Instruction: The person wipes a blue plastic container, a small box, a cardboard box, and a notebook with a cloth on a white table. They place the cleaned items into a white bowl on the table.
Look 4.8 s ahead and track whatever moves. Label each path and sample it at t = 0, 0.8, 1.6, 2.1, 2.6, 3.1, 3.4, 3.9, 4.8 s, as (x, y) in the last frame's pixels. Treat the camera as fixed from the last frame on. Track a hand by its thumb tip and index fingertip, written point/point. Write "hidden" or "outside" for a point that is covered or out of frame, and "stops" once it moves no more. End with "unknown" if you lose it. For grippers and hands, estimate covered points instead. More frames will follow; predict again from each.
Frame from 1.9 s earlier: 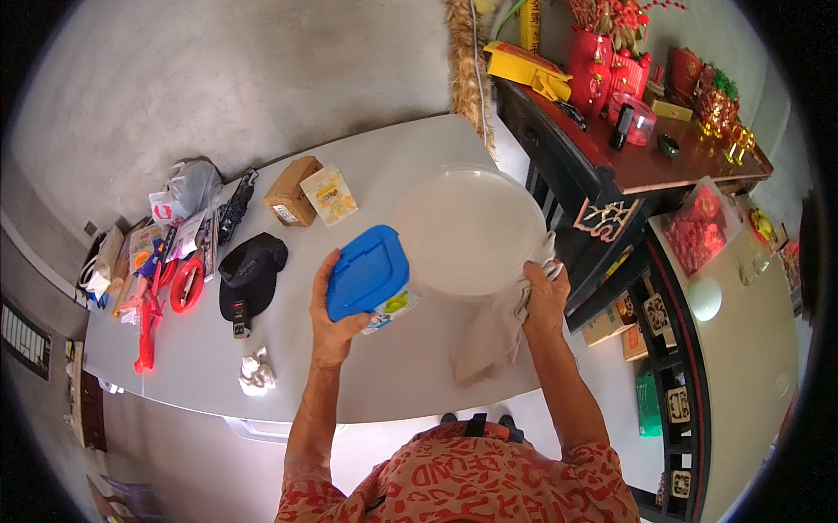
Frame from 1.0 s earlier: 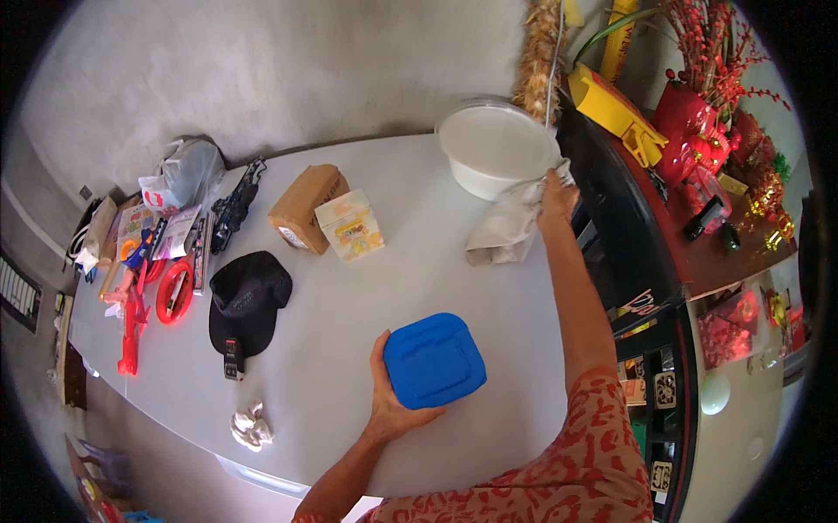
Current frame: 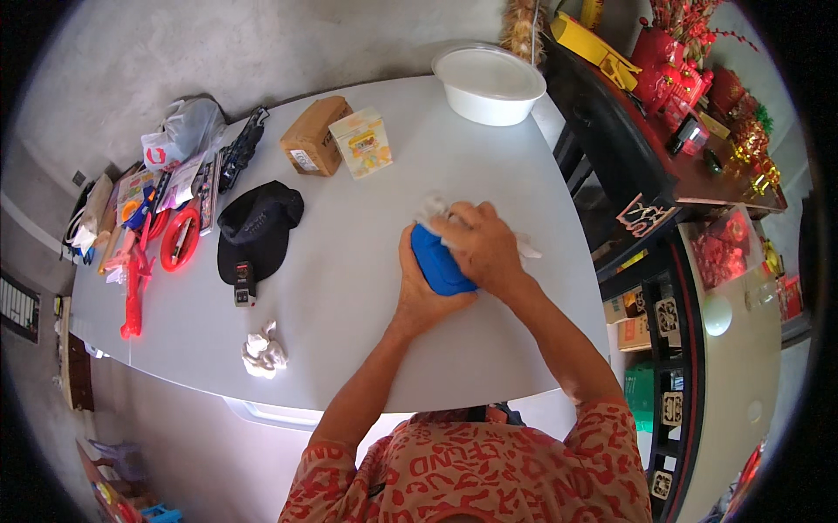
clear container with blue lid: (443, 258) (459, 253) (462, 263) (457, 257) (462, 258) (450, 255) (464, 250) (401, 275) (415, 318)
beige cloth: (439, 213) (480, 208) (492, 217) (445, 236) (491, 262) (476, 228) (428, 258) (394, 282) (387, 346)
left hand: (473, 290)/(418, 226) (475, 295)/(426, 220) (467, 290)/(449, 245) (464, 292)/(448, 244) (427, 249)/(449, 238) (431, 255)/(449, 236) (415, 253)/(441, 243) (362, 290)/(381, 260) (399, 359)/(375, 328)
right hand: (452, 241)/(435, 223) (492, 223)/(493, 203) (494, 261)/(497, 227) (464, 277)/(456, 239) (474, 307)/(474, 275) (478, 275)/(472, 242) (452, 310)/(433, 295) (444, 326)/(416, 313) (442, 358)/(414, 349)

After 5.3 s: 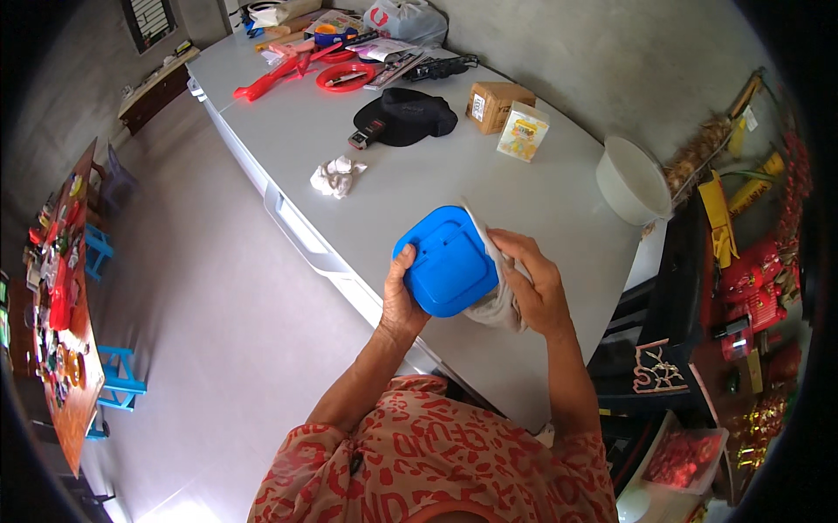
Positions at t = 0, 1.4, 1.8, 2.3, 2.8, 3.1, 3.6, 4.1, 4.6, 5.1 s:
clear container with blue lid: (446, 261) (447, 287) (441, 267) (445, 272) (461, 250) (477, 252) (460, 229) (455, 217) (448, 228) (447, 249)
beige cloth: (499, 294) (495, 310) (461, 332) (490, 304) (505, 279) (505, 319) (472, 294) (456, 272) (469, 233) (463, 233)
left hand: (407, 245)/(429, 234) (418, 261)/(455, 254) (402, 242)/(439, 239) (416, 248)/(451, 243) (429, 238)/(440, 242) (445, 212)/(459, 216) (421, 211)/(450, 215) (420, 216)/(450, 223) (434, 231)/(432, 225) (432, 227)/(432, 228)
right hand: (507, 269)/(493, 238) (503, 258)/(486, 231) (477, 290)/(470, 263) (494, 291)/(500, 250) (472, 288)/(526, 245) (526, 254)/(522, 222) (489, 252)/(515, 214) (442, 314)/(438, 293) (470, 273)/(466, 251) (472, 275)/(462, 251)

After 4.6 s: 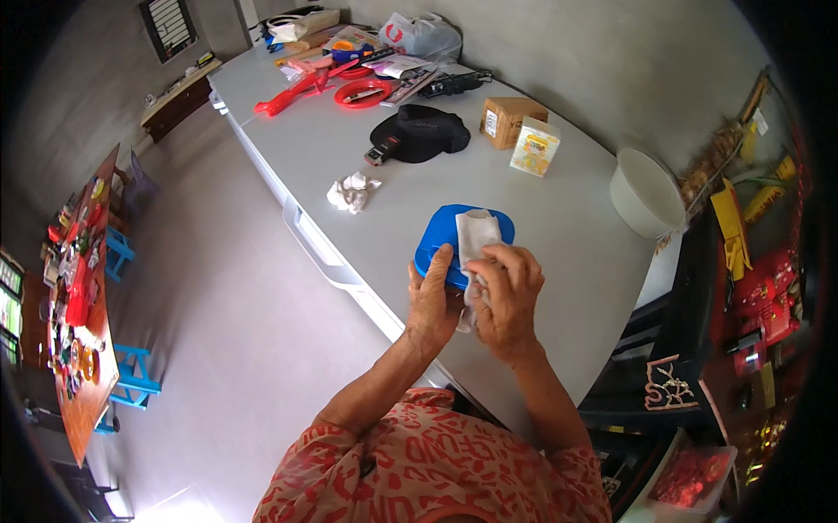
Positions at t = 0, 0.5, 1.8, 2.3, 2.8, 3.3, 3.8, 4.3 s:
clear container with blue lid: (458, 243) (457, 264) (452, 264) (448, 274) (467, 270) (454, 283) (452, 258) (469, 259)
beige cloth: (477, 248) (475, 249) (481, 302) (468, 287) (454, 286) (476, 325) (489, 338) (479, 344)
left hand: (443, 246)/(444, 240) (441, 242)/(444, 243) (433, 241)/(441, 244) (425, 247)/(439, 247) (419, 244)/(437, 248) (458, 272)/(446, 251) (425, 259)/(430, 247) (433, 259)/(468, 243)
right hand: (477, 287)/(473, 266) (480, 289)/(470, 266) (485, 258)/(491, 234) (466, 265)/(466, 234) (466, 330)/(454, 308) (476, 275)/(476, 242) (511, 296)/(509, 281) (502, 302)/(489, 288)

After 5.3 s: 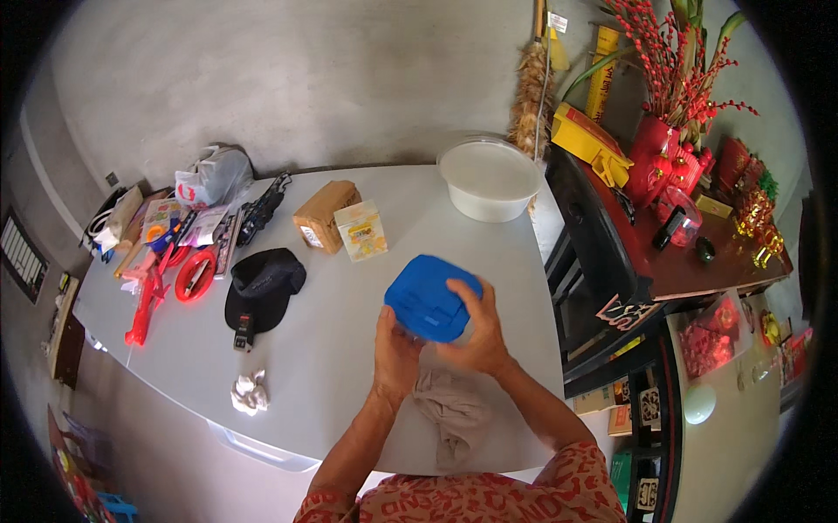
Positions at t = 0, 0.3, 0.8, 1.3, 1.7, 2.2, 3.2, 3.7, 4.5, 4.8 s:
clear container with blue lid: (433, 299) (501, 171) (502, 165) (499, 167) (500, 183) (509, 240) (555, 230) (574, 268) (497, 346) (497, 346)
large white plastic bowl: (490, 183) (490, 183) (490, 183) (477, 186) (481, 199) (483, 238) (489, 232) (489, 232) (489, 232) (487, 239)
clear round lid: (490, 167) (490, 167) (490, 167) (490, 167) (479, 179) (478, 228) (429, 191) (464, 146) (487, 226) (486, 237)
left hand: (386, 305)/(404, 296) (423, 330)/(430, 328) (425, 340)/(430, 334) (427, 343)/(429, 334) (431, 339)/(432, 333) (418, 245)/(405, 245) (388, 220)/(395, 228) (428, 220)/(428, 219) (473, 272)/(467, 250) (430, 222)/(412, 222)
right hand: (434, 339)/(455, 278) (492, 193)/(529, 160) (490, 181)/(523, 158) (492, 206)/(492, 198) (498, 228)/(495, 223) (508, 300)/(507, 280) (547, 245)/(576, 202) (566, 291)/(597, 239) (518, 322)/(537, 278) (537, 217)/(538, 215)

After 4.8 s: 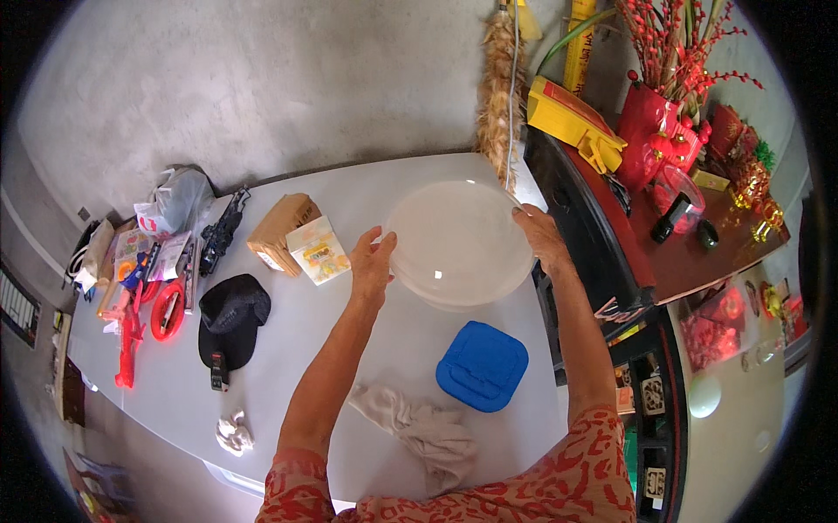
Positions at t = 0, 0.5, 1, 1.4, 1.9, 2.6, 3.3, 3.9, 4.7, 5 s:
clear container with blue lid: (482, 366) (482, 366) (482, 366) (482, 366) (482, 366) (517, 305) (463, 196) stops
large white plastic bowl: (461, 246) (457, 247) (460, 249) (455, 253) (449, 264) (436, 275) (440, 267) (446, 261) stops
clear round lid: (461, 241) (457, 244) (460, 246) (456, 250) (450, 260) (436, 272) (441, 262) (448, 251) stops
pale green round container: (704, 396) (704, 396) (704, 396) (704, 396) (704, 396) (704, 396) (704, 396) (704, 396) (703, 393) (639, 367)
left hand: (393, 233)/(376, 232) (407, 249)/(396, 245) (399, 227)/(386, 212) (390, 229)/(379, 229) (385, 253)/(376, 268) (404, 306)/(376, 300) (396, 296)/(374, 293) (383, 310)/(357, 300) (526, 395)/(514, 384) (478, 405)/(468, 396)
right hand: (518, 212)/(518, 208) (518, 219)/(519, 214) (510, 216)/(508, 201) (514, 209)/(528, 203) (535, 266)/(549, 246) (508, 362)/(528, 286) (485, 294)/(510, 235) (687, 399)/(729, 398) (689, 399)/(721, 389) (620, 385)/(670, 347)

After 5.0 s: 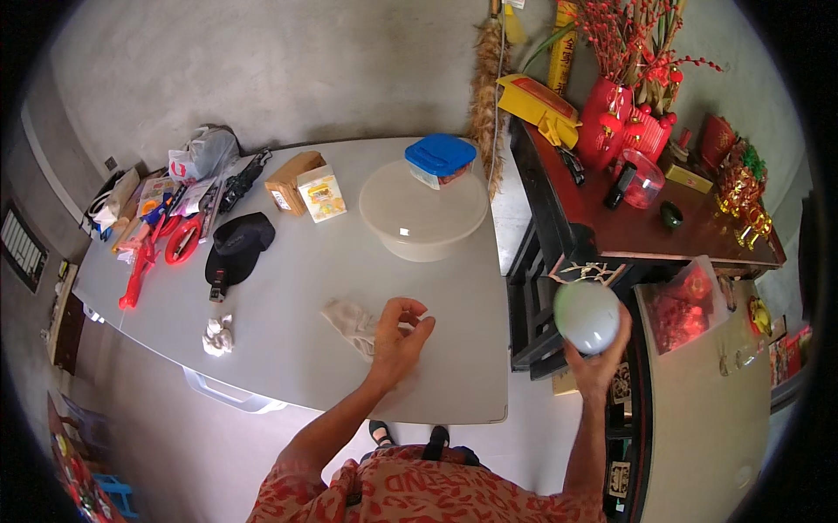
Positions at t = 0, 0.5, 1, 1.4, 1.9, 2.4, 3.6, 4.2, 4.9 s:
beige cloth: (355, 327) (355, 327) (355, 327) (365, 333) (375, 313) (302, 326) (333, 306) (320, 326) (321, 347)
pale green round container: (587, 316) (457, 194) (443, 200) stops
small yellow and white box: (321, 194) (321, 194) (321, 194) (326, 194) (327, 225) (330, 302) (324, 311) (309, 310) (313, 316)
left hand: (429, 322)/(420, 311) (362, 331)/(353, 323) (325, 258)/(303, 239) (326, 200)/(299, 174) (333, 241)/(311, 223) (329, 336)/(316, 314) (343, 329)/(308, 306) (306, 317)/(295, 298) (286, 317)/(289, 299)
right hand: (571, 339)/(620, 303) (453, 224)/(485, 169) (408, 296)/(411, 242) (384, 370)/(366, 345) (393, 324)/(389, 308) (320, 346)/(301, 334) (322, 284)/(319, 266) (335, 349)/(317, 330) (335, 366)/(321, 361)

